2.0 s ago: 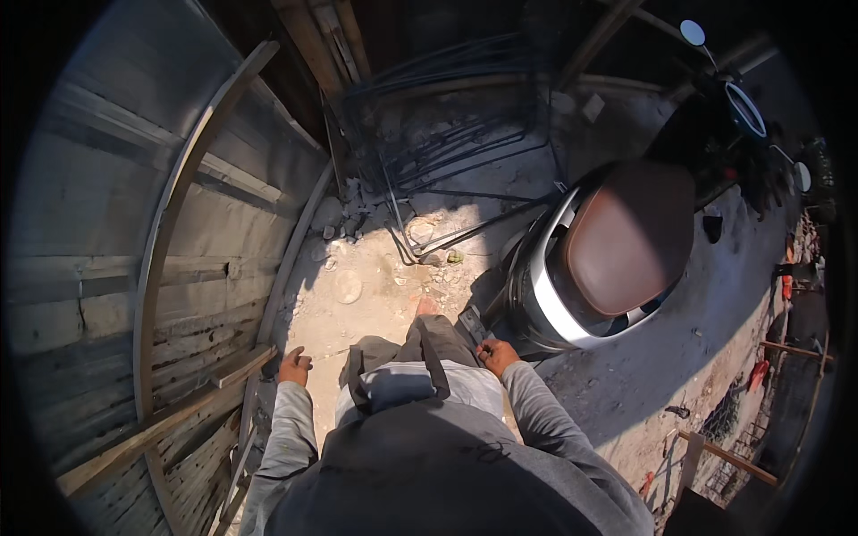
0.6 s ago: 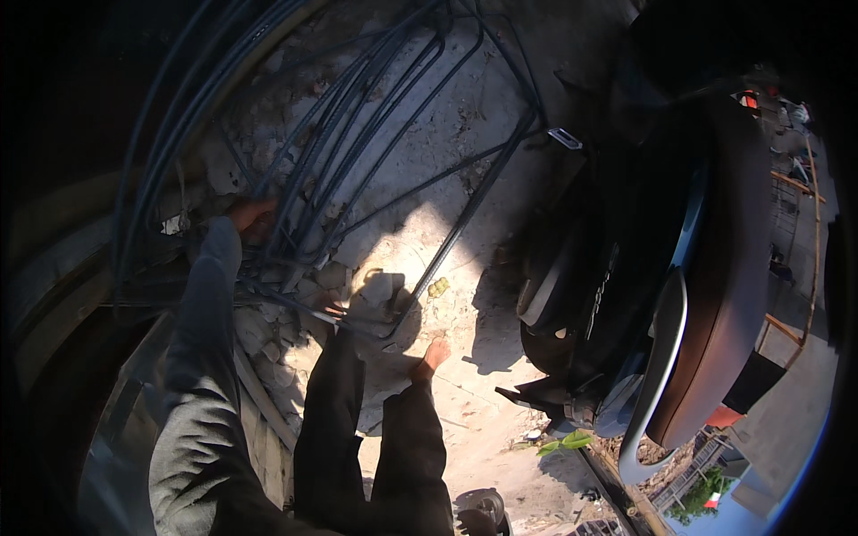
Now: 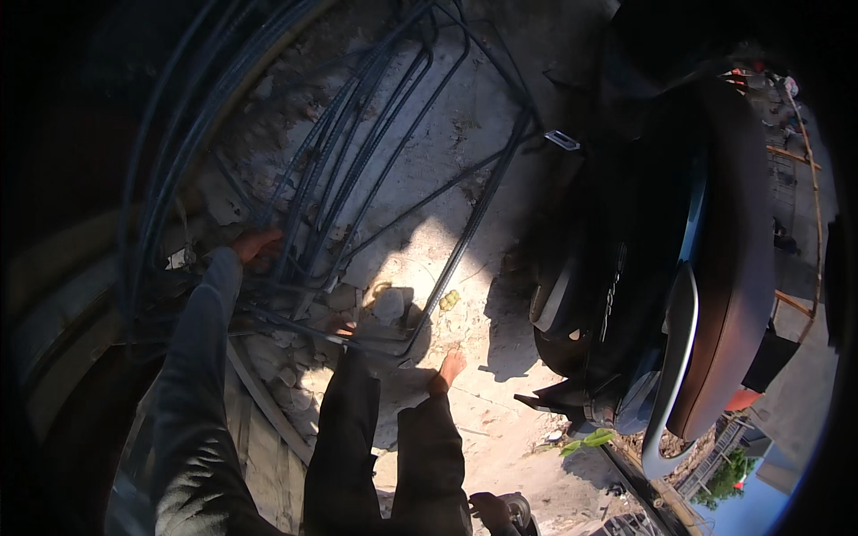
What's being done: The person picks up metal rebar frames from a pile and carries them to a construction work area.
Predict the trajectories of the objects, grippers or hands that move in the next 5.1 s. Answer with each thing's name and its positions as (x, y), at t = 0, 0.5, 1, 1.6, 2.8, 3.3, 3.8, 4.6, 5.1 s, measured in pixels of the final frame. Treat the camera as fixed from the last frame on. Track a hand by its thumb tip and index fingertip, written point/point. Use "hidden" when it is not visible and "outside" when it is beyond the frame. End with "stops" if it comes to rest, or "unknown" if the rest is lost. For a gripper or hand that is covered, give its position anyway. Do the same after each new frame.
bundle of rectangular rebar frames: (328, 154) (323, 163) (392, 211) (470, 300) (487, 487) (510, 528) (518, 527) (585, 480) (615, 459)
left hand: (276, 226)/(279, 235) (278, 240)/(281, 248) (377, 345)/(369, 345) (480, 479)/(470, 460) (458, 493)/(461, 497) (479, 526)/(468, 526) (544, 487)/(535, 484) (667, 417)/(660, 416) (667, 377)/(659, 372)
right hand: (471, 501)/(468, 499) (465, 488)/(460, 485) (448, 347)/(445, 330) (477, 386)/(477, 384) outside/(484, 535) outside outside (583, 496)/(579, 498) (616, 468)/(613, 471)

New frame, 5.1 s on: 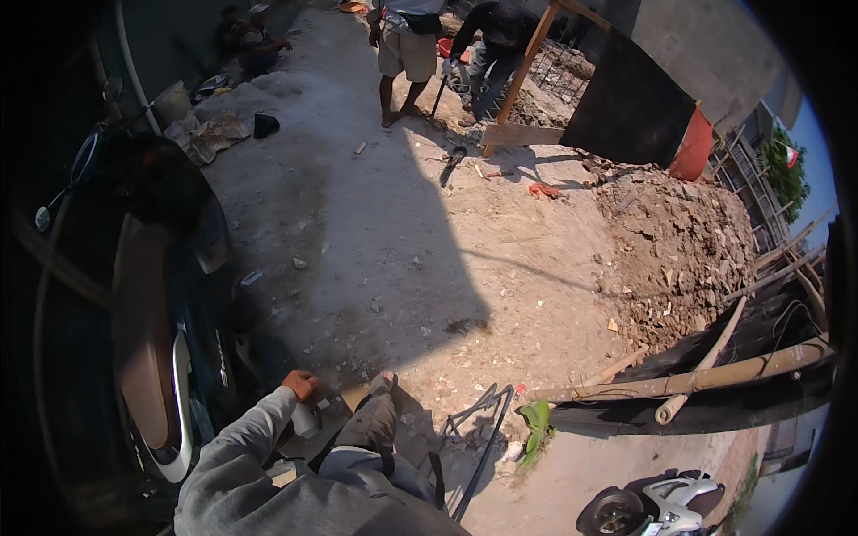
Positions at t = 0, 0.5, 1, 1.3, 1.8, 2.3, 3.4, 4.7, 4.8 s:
bundle of rectangular rebar frames: (480, 462) (535, 381) (543, 272) (546, 237) (545, 178) (534, 136) (529, 126) (529, 134) (528, 133)
left hand: (319, 381)/(318, 382) (352, 300)/(351, 306) (373, 214)/(371, 221) (392, 194)/(389, 200) (419, 197)/(417, 203) (436, 167)/(433, 174) (551, 213)/(549, 217) (555, 189)/(554, 197) (554, 189)/(551, 195)
right hand: (462, 480)/(460, 484) (508, 447)/(505, 453) (527, 335)/(524, 344) (541, 291)/(540, 299) (565, 223)/(566, 229) (570, 170)/(572, 173) (552, 130)/(553, 131) (545, 136)/(541, 128) (545, 136)/(541, 129)

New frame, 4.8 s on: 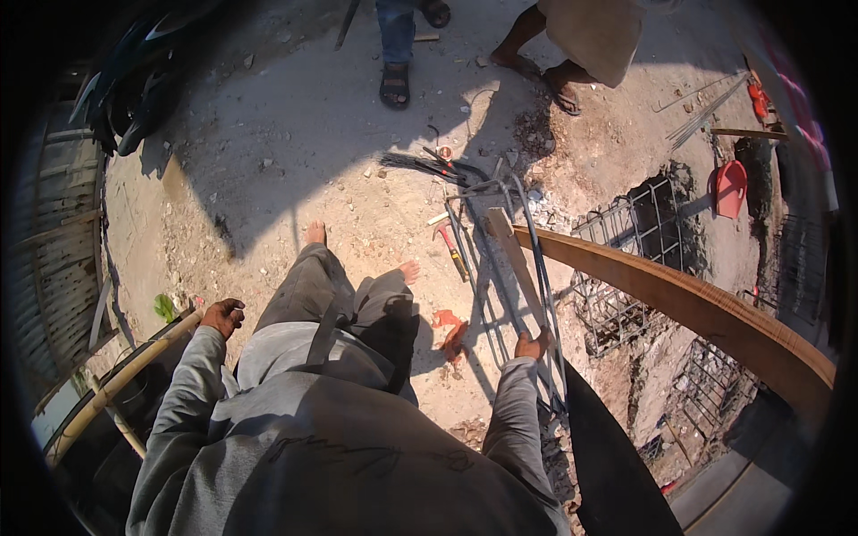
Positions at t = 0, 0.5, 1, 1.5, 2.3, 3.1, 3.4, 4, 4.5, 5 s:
bundle of rectangular rebar frames: (520, 295) (491, 282) hidden hidden hidden hidden hidden hidden hidden hidden
left hand: (238, 312)/(242, 307) (221, 294)/(225, 292) (192, 305)/(197, 305) (214, 302)/(221, 301) (132, 279)/(136, 278) (103, 262)/(106, 262) (73, 242)/(75, 241) (66, 175)/(68, 173) unknown
right hand: (522, 333)/(544, 326) (445, 286)/(452, 275) (388, 197)/(390, 191) (223, 91)/(221, 92) (150, 123)/(154, 115) (91, 89)/(93, 80) (89, 92)/(91, 84) (87, 92)/(88, 89) (89, 84)/(91, 80) (98, 72)/(103, 71)

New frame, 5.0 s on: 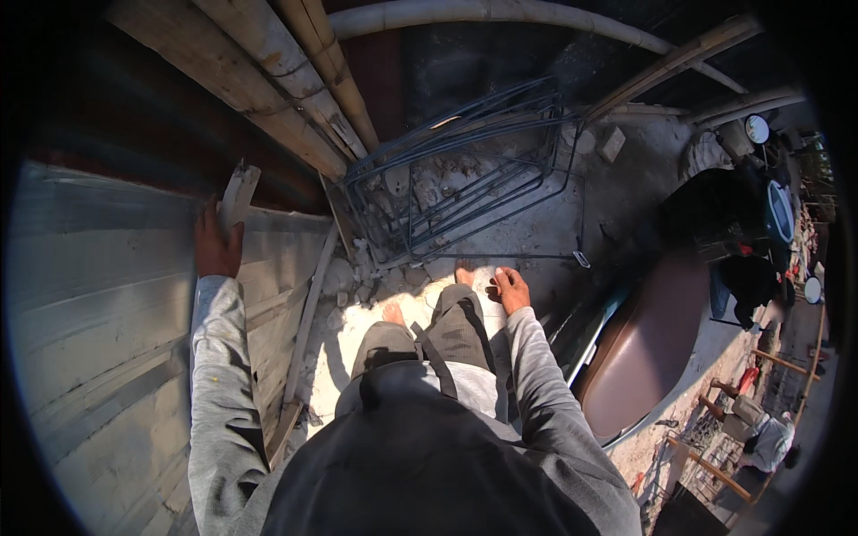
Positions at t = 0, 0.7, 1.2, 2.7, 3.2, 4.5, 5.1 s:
rectangular rebar frame: (453, 147) (448, 159) (443, 161) (510, 271) (434, 319) (414, 416) (374, 485)
rectangular rebar frame: (457, 151) (451, 162) (447, 164) (515, 276) (438, 324) (416, 418) (376, 485)
left hand: (235, 225)/(214, 195) (244, 239)/(204, 214) (245, 236)/(206, 212) (255, 226)/(221, 195) (252, 227)/(218, 194) (312, 513)/(338, 495) outside/(323, 533)
right hand: (499, 270)/(498, 269) (433, 156)/(433, 162) (436, 158)/(435, 163) (544, 255)/(535, 263) (460, 304)/(450, 314) (414, 394)/(406, 401) (390, 454)/(382, 459)

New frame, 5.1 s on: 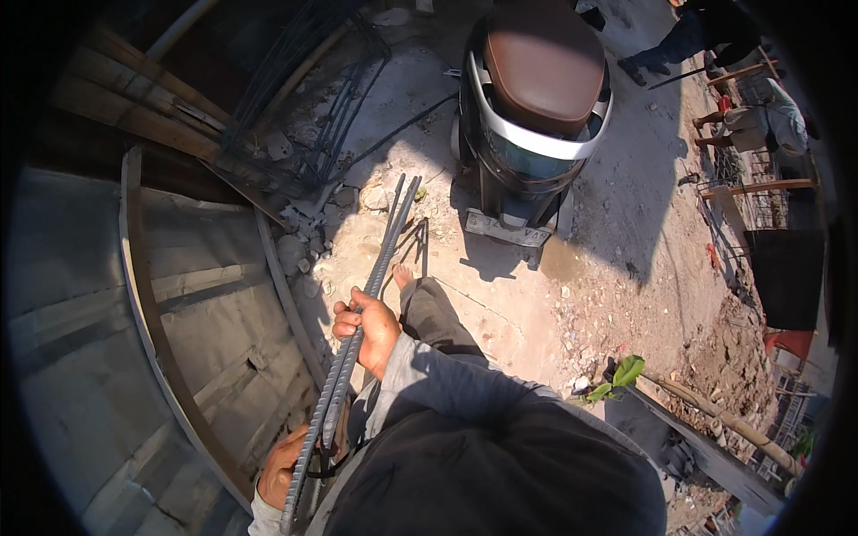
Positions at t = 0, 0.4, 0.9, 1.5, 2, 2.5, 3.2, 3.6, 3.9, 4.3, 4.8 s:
rectangular rebar frame: (355, 328) (432, 361) (479, 388) (565, 404) (628, 376) (639, 370) (676, 365) (659, 340) (675, 335) (681, 326) (721, 316)
rectangular rebar frame: (362, 331) (438, 364) (483, 392) (569, 410) (628, 382) (619, 372) (614, 385) (620, 381) (627, 380) (630, 371) (624, 365)
left hand: (277, 473)/(330, 446) (374, 501)/(395, 474) (452, 500)/(444, 476) (533, 506)/(503, 471) (623, 419)/(594, 402) (622, 410)/(616, 410) (691, 344)/(684, 346) (658, 336)/(649, 339) (687, 326)/(686, 318) (663, 375)/(669, 356) (734, 326)/(731, 315)
right hand: (356, 284)/(353, 298) (414, 336)/(409, 344) (454, 369)/(442, 375) (548, 386)/(546, 387) (621, 361)/(619, 362) (628, 364)/(625, 363) (623, 390)/(621, 390) (640, 391)/(639, 390) (653, 387)/(651, 385) stops

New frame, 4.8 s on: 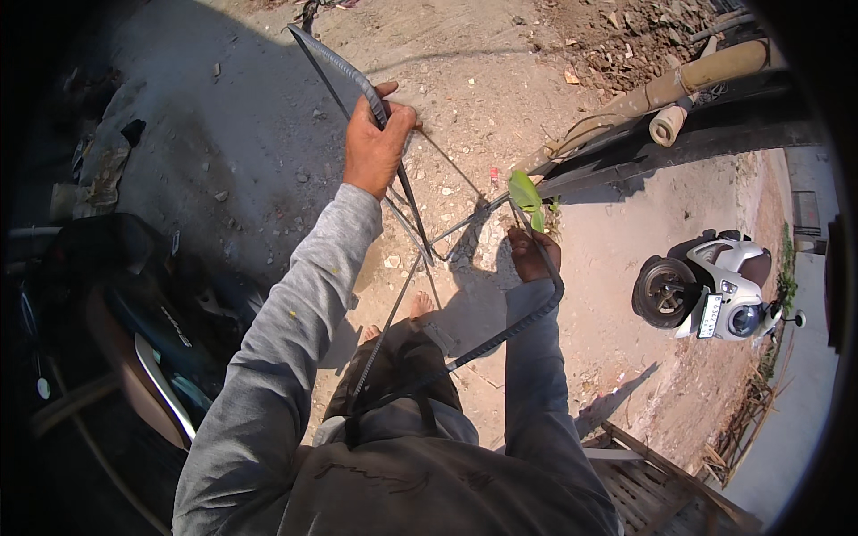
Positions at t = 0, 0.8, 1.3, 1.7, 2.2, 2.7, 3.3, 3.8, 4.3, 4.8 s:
rectangular rebar frame: (375, 147) (366, 87) (338, 72) (340, 72) (329, 82) (318, 69) (312, 53) (324, 45) (311, 15) outside
rectangular rebar frame: (463, 295) (492, 209) (454, 115) (429, 46) (415, 112) (405, 114) (409, 127) (383, 63) (342, 18) outside
left hand: (407, 100)/(394, 86) (359, 26)/(372, 45) (336, 27)/(346, 39) (335, 28)/(347, 40) (317, 44)/(332, 54) (310, 41)/(324, 49) (303, 34)/(318, 44) (315, 25)/(332, 33) (316, 2)/(333, 8) outside
right hand: (534, 226)/(521, 226) (552, 209)/(522, 200) (531, 62)/(513, 68) (462, 63)/(457, 77) (446, 177)/(454, 169) (438, 168)/(441, 176) (413, 159)/(415, 171) (386, 107)/(392, 123) (361, 40)/(370, 43) (360, 19)/(371, 17)

